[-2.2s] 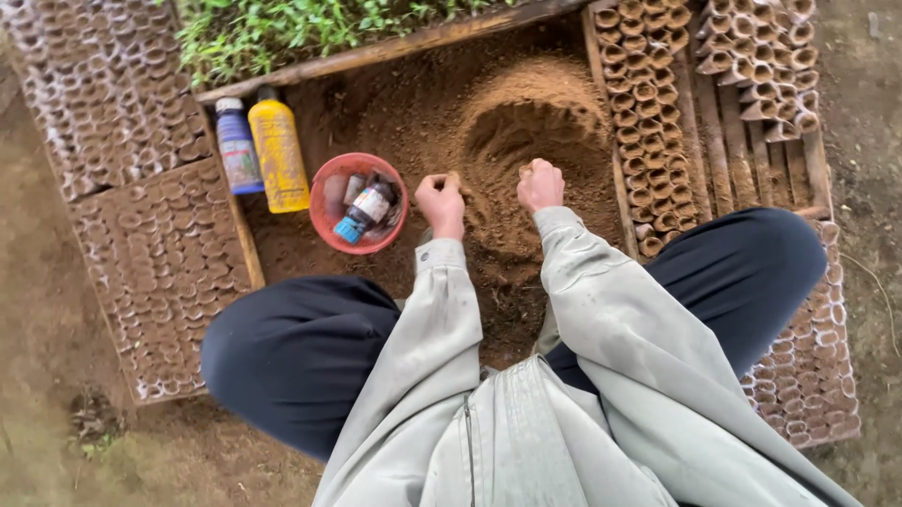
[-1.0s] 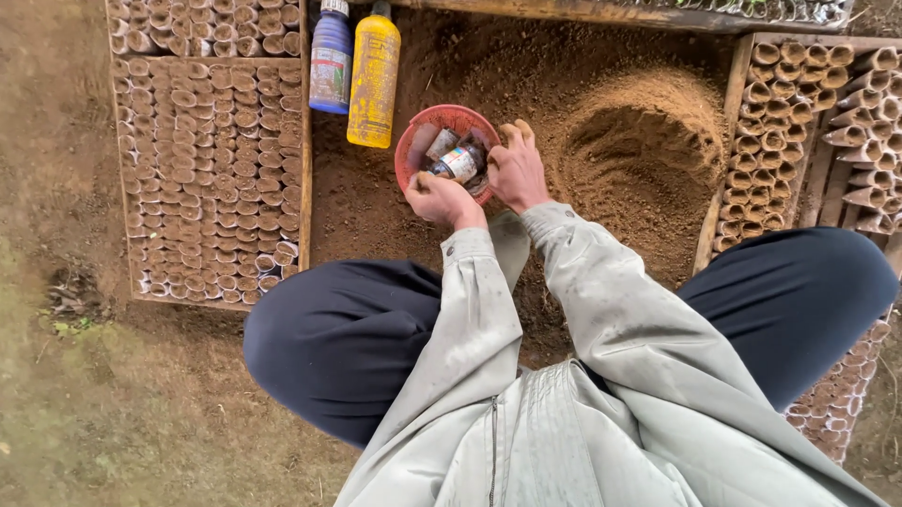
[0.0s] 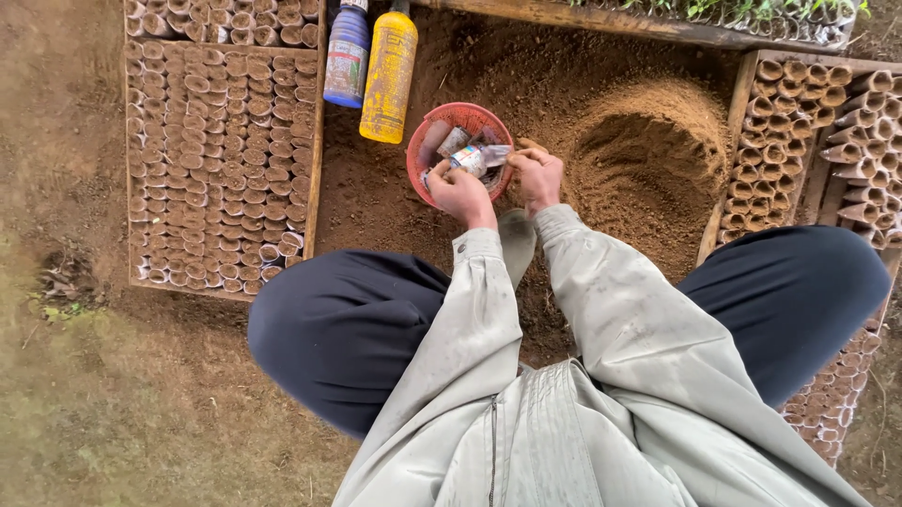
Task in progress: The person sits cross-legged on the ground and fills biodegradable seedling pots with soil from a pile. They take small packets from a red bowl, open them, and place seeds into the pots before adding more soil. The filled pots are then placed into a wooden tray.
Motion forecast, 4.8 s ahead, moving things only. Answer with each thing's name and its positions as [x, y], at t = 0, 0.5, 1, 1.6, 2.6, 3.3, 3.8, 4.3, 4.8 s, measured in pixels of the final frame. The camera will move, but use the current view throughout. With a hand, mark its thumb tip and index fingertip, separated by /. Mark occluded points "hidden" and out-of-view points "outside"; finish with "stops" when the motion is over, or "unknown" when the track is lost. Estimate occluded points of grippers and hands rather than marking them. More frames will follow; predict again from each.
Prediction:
small translucent seedling bag: [495, 155] [516, 154] [554, 181] [583, 201] [614, 211] [619, 204] [610, 201] [614, 202] [597, 202]
left hand: [449, 167]/[446, 156] [496, 141]/[512, 153] [538, 163]/[544, 172] [564, 193]/[559, 195] [606, 204]/[595, 192] [620, 204]/[621, 204] [620, 201]/[611, 199] [621, 206]/[617, 206] [593, 207]/[594, 201]
right hand: [507, 158]/[507, 155] [528, 154]/[531, 157] [597, 177]/[597, 179] [591, 199]/[594, 197] [638, 214]/[632, 214] [628, 201]/[624, 199] [626, 197]/[622, 194] [621, 202]/[618, 198] [605, 205]/[602, 204]

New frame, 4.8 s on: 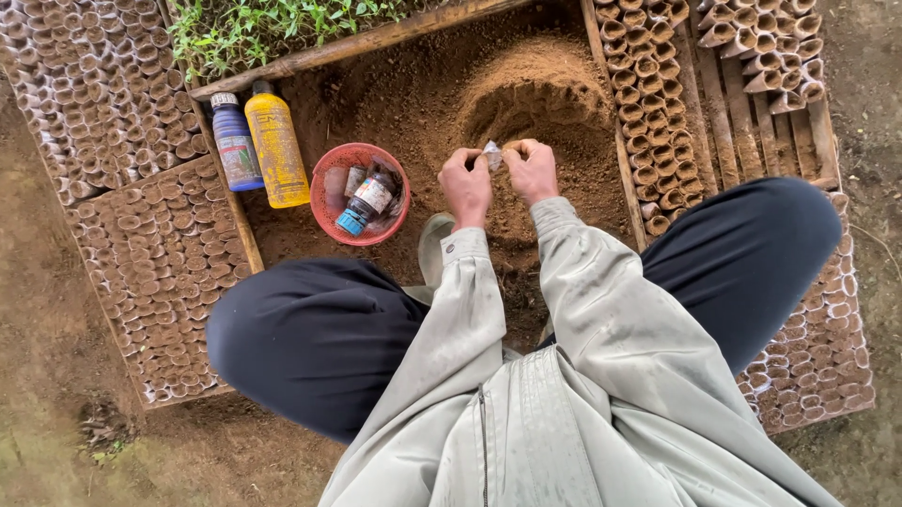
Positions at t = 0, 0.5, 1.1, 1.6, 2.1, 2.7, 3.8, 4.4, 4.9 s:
small translucent seedling bag: [490, 155] [460, 158] [463, 161] [475, 158] [483, 159] [487, 169] [483, 165] [487, 164] [489, 158]
left hand: [485, 159]/[484, 155] [456, 161]/[455, 157] [459, 162]/[458, 159] [474, 161]/[476, 157] [481, 165]/[483, 158] [482, 172]/[486, 167] [487, 167]/[489, 162] [487, 164]/[491, 161] [488, 159]/[489, 157]
right hand: [502, 155]/[501, 156] [477, 129]/[473, 106] [496, 184]/[489, 182] [492, 150]/[491, 143] [493, 167]/[495, 158] [502, 165]/[500, 160] [496, 159]/[491, 151] [495, 164]/[500, 158] [502, 160]/[504, 149]

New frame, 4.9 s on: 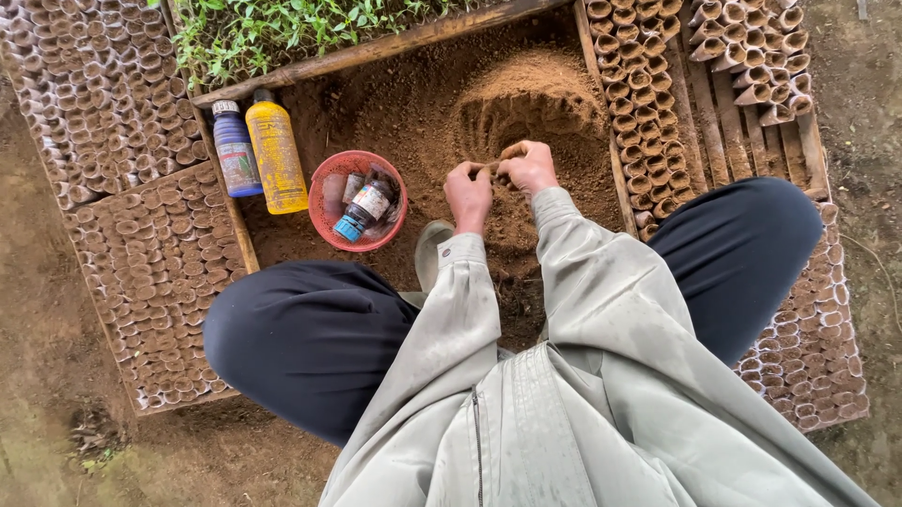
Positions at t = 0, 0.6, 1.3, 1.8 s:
small translucent seedling bag: [486, 168] [484, 177] [465, 181] [466, 181]
left hand: [486, 169]/[487, 166] [471, 167]/[477, 165] [443, 172]/[452, 169] [445, 175]/[456, 166]
right hand: [499, 169]/[501, 158] [494, 171]/[498, 155] [484, 237]/[482, 201] [509, 202]/[509, 199]

